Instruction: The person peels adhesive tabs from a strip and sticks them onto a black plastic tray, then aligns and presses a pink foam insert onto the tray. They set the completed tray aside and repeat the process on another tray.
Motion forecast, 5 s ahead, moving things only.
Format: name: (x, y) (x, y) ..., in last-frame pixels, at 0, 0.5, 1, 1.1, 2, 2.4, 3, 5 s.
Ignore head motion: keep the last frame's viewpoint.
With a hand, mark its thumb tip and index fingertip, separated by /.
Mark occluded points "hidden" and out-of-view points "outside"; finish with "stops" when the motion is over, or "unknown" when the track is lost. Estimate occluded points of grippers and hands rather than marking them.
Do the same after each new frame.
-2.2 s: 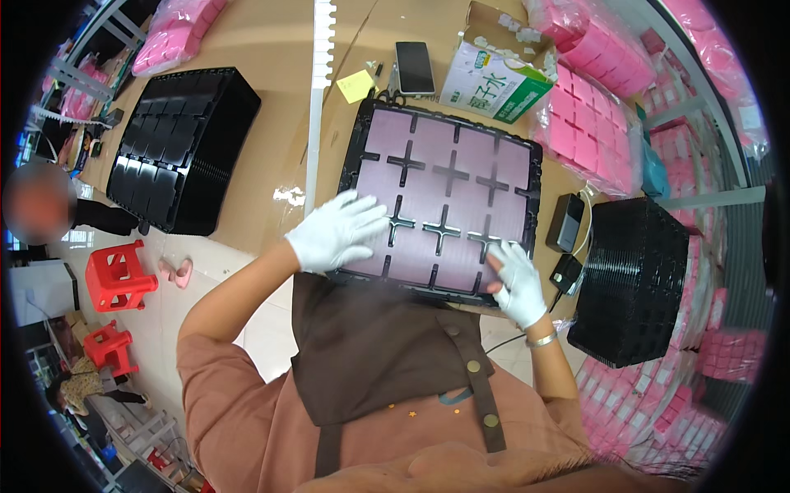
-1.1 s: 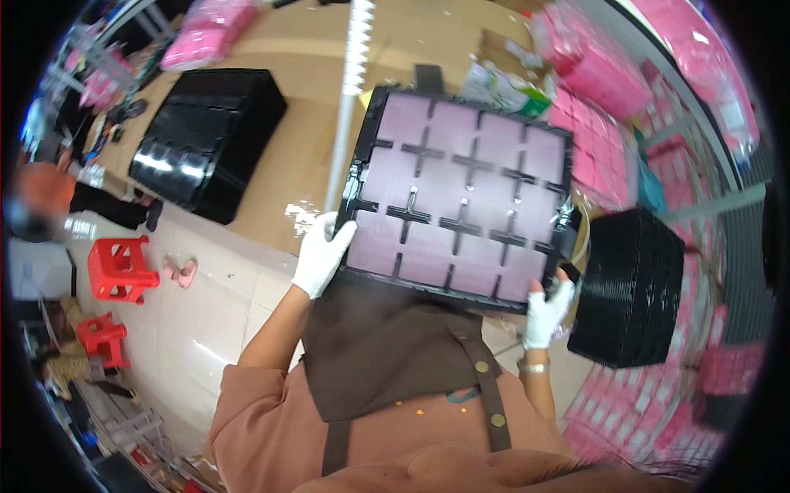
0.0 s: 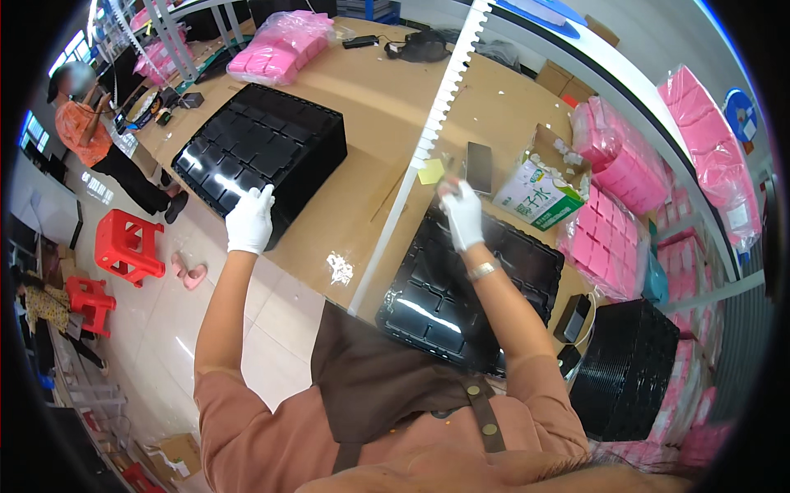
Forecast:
white strip of adhesive tabs: (427, 142) (432, 155) (416, 129) (404, 125) (450, 133) (424, 123) (444, 130) (439, 120)
small white adhesive tab: hidden hidden (457, 184) (448, 213) stops
small white adhesive tab: hidden hidden hidden hidden (463, 174) (403, 316) stops
left hand: (271, 200)/(269, 191) (418, 167)/(411, 159) (426, 141)/(427, 145) (414, 139)/(415, 143) (450, 139)/(454, 142) (433, 131)/(432, 135) (449, 145)/(451, 145) (445, 126)/(451, 132)
right hand: (438, 190)/(440, 183) (431, 185)/(433, 185) (457, 198)/(459, 194) (454, 213)/(454, 212) (463, 181)/(466, 181) (407, 316)/(411, 315) (449, 168)/(451, 166) (532, 245)/(535, 243)

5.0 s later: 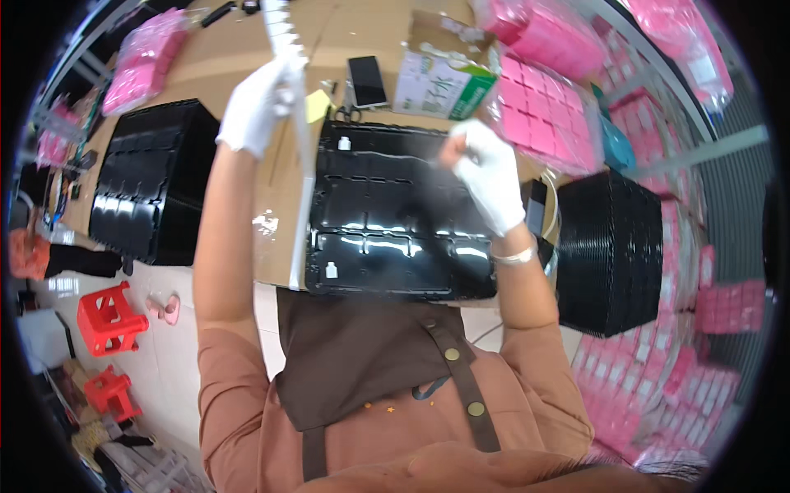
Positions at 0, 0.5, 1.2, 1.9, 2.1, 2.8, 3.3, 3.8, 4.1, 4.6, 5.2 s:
left hand: (291, 55)/(307, 57) (278, 168)/(270, 152) (298, 223)/(296, 210) (312, 238)/(314, 226) (311, 239)/(315, 227) (319, 243)/(319, 230) (313, 241)/(315, 229) (310, 242)/(312, 229) (309, 240)/(312, 227) (288, 242)/(285, 228) (284, 227)/(288, 215)
right hand: (442, 147)/(445, 144) (482, 275)/(484, 273) (497, 195)/(494, 192) (490, 158)/(488, 159) (499, 150)/(496, 152) (364, 141)/(363, 138) (362, 146)/(359, 149) (354, 263)/(347, 263) (350, 259)/(350, 258) (480, 44)/(486, 42) (532, 125)/(534, 127)

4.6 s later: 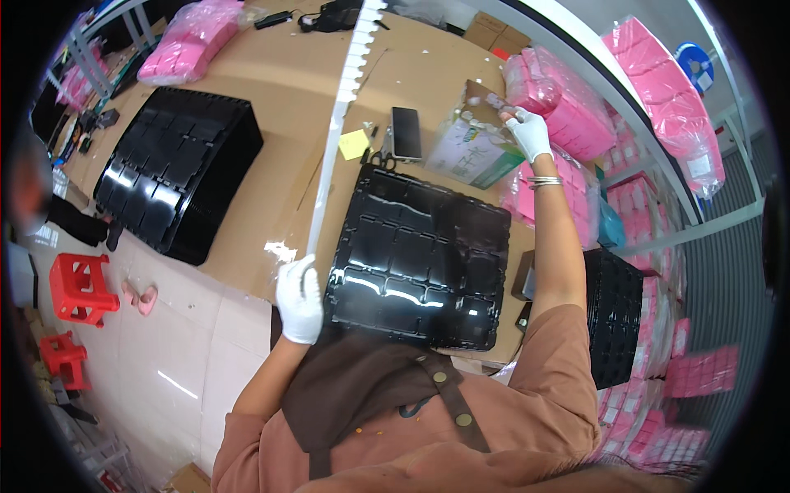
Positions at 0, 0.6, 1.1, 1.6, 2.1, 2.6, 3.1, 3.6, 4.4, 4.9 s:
pink foam insert: hidden (549, 181) (501, 214) (424, 232) (424, 241) (421, 260) stops
left hand: (309, 272)/(309, 259) (307, 257)/(311, 245) (428, 252)/(428, 249) (364, 236)/(369, 247) (355, 266)/(340, 235) (347, 289)/(335, 260) (415, 235)/(412, 203) (384, 213)/(381, 195) (332, 323)/(346, 311) (342, 298)/(327, 263)
right hand: (507, 118)/(511, 116) (534, 195)/(535, 196) (458, 246)/(451, 239) (486, 281)/(492, 275) (475, 288)/(482, 280) (477, 306)/(481, 301) (450, 246)/(476, 221) (460, 247)/(485, 226) (477, 345)/(474, 330) (470, 327)/(495, 312)

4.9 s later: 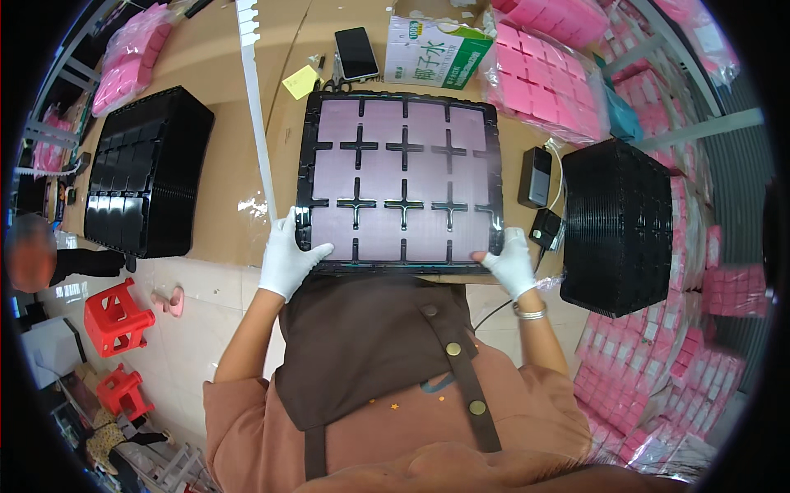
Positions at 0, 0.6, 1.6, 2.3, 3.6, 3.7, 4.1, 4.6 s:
black plastic tray: (401, 179) (304, 119) (117, 178) (125, 180) stops
pink foam insert: (401, 179) (306, 119) hidden hidden hidden hidden hidden hidden
white strip of adhesive tabs: (248, 31) (248, 31) (248, 31) (145, 85) (195, 134) (206, 109) (219, 108) (236, 116)
left hand: (324, 245)/(301, 211) (194, 282)/(185, 276) (157, 204)/(148, 197) (127, 176)/(148, 182) (174, 324)/(184, 304) (181, 263)/(196, 240) (225, 165)/(240, 146) (246, 183)/(257, 176)
right hand: (478, 251)/(504, 229) (509, 247)/(526, 205) outside unknown

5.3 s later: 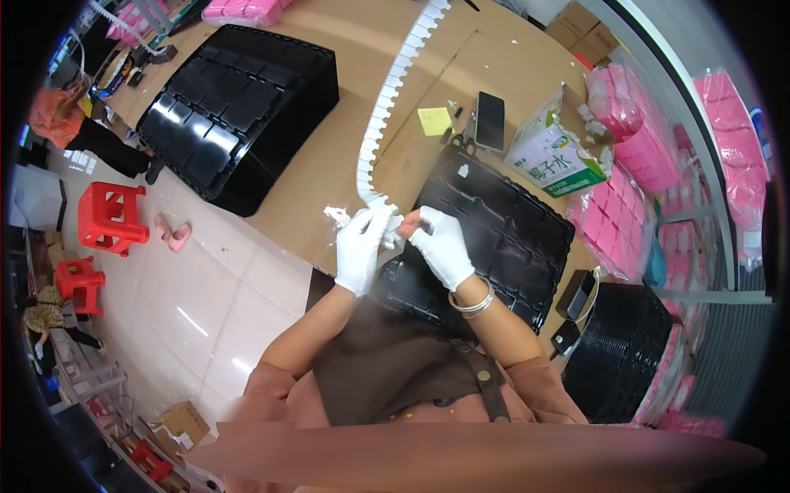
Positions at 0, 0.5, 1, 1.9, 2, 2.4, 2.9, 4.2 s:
white strip of adhesive tabs: (369, 148) (364, 153) (396, 166) (420, 155) stops
small white adhesive tab: (397, 227) (406, 283) stops
left hand: (384, 212)/(392, 210) (359, 210)/(365, 205) (392, 236)/(399, 234) (424, 230)/(427, 228) (425, 230)/(429, 230) (422, 221)/(427, 224) (420, 218)/(426, 216) (428, 230)/(430, 228)
right hand: (400, 232)/(402, 229) (414, 275)/(416, 272) (407, 256)/(409, 253) (550, 230)/(561, 229) (552, 229)/(560, 230) (604, 169)/(606, 170) (441, 252)/(441, 244) (524, 227)/(525, 221)

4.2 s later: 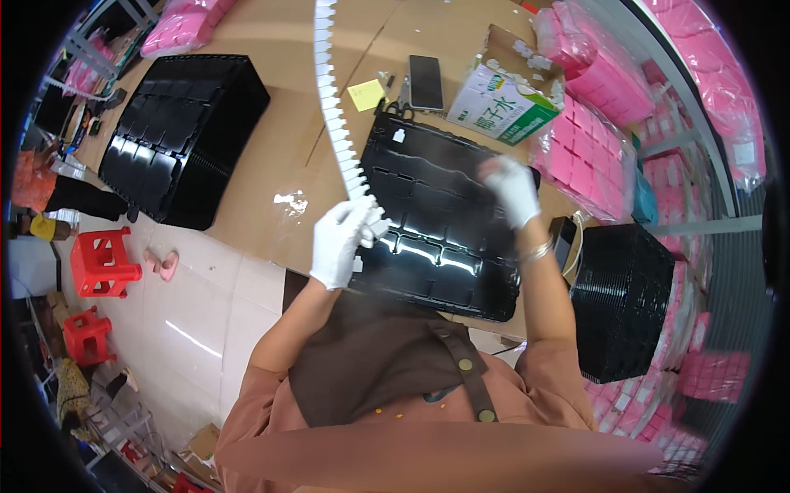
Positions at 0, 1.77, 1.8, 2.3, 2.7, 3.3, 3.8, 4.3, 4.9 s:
white strip of adhesive tabs: (337, 129) (311, 120) (308, 120) (311, 123) (295, 139) (280, 152) (304, 169) (313, 69) (313, 69)
small white adhesive tab: (399, 136) (399, 136) (399, 136) (399, 136) (402, 139) (374, 261) hidden hidden hidden
left hand: (365, 205)/(371, 202) (345, 230)/(348, 230) (345, 231)/(349, 230) (341, 235)/(346, 232) (321, 243)/(329, 243) (295, 242)/(297, 237) (292, 254)/(304, 251) (290, 273)/(280, 254) (299, 233)/(302, 222)
right hand: (481, 182)/(480, 176) (534, 193)/(532, 193) (533, 187)/(532, 187) (418, 137)/(417, 141) (408, 137)/(413, 137) (390, 245)/(386, 246) (380, 261)/(376, 258) (516, 120)/(513, 119) (561, 161)/(563, 157)

